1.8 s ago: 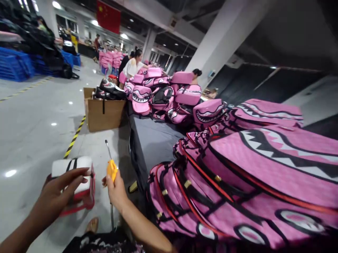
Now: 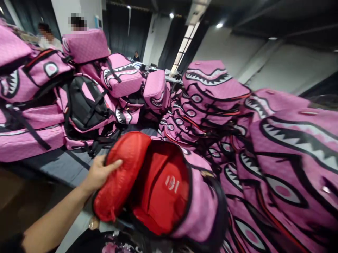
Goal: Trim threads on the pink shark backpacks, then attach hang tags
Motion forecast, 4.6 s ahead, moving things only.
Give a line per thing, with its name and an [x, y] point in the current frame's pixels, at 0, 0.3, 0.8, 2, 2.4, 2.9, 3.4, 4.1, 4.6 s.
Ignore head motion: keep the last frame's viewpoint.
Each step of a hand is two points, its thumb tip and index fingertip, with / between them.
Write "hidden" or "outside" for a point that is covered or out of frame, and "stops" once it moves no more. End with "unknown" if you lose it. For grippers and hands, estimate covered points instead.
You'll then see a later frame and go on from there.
yellow air blow gun: hidden [138, 193] hidden [137, 172] [153, 180] [161, 207] [133, 234] [131, 209] [137, 221]
pink shark backpack: [161, 188] [117, 171] [104, 166] [116, 163] [118, 164] [124, 169] [120, 166] [116, 165] [120, 164]
left hand: [121, 165]/[118, 166] [88, 181]/[93, 178] [94, 180]/[82, 169] [118, 174]/[120, 169] [124, 180]/[122, 167] [122, 177]/[126, 178] [118, 177]/[120, 171] [102, 171]/[107, 175] [105, 165]/[118, 173]

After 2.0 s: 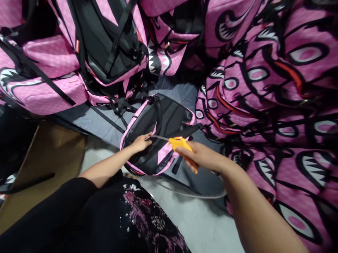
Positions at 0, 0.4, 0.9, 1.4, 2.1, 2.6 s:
yellow air blow gun: [180, 145] [199, 156] [207, 186] [166, 192] [161, 168] [168, 180]
pink shark backpack: [157, 135] [162, 137] [170, 145] [166, 142] [159, 139] [166, 139]
left hand: [151, 141]/[151, 134] [157, 147]/[155, 133] [156, 145]/[158, 144] [152, 145]/[153, 137] [133, 134]/[139, 139] [137, 130]/[151, 139]
right hand: [182, 141]/[184, 145] [198, 154]/[201, 158] [210, 180]/[212, 193] [172, 200]/[173, 199] [160, 175]/[165, 170] [166, 181]/[169, 180]

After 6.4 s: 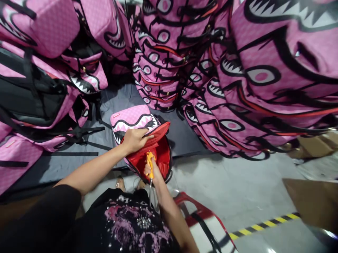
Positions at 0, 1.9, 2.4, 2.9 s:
yellow air blow gun: [150, 162] hidden hidden [168, 146]
left hand: [152, 135]/[145, 138] [158, 176]/[157, 179] [160, 179]/[163, 182] [138, 143]/[139, 133]

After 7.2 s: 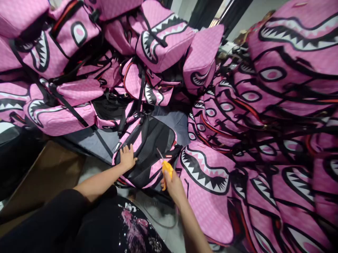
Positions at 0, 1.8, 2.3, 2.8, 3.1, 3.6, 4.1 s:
yellow air blow gun: [167, 169] [202, 162] [163, 204] [154, 187] [157, 189] [160, 200] [134, 215]
left hand: [138, 159]/[132, 146] [145, 165]/[145, 161] [152, 171]/[153, 163] [124, 150]/[123, 156] [123, 150]/[124, 157] [123, 149]/[129, 156] [130, 151]/[130, 158]
right hand: [165, 169]/[165, 169] [190, 170]/[192, 180] [163, 209]/[169, 210] [152, 193]/[159, 187] [155, 194]/[161, 190] [157, 203]/[162, 202] [133, 228]/[137, 225]

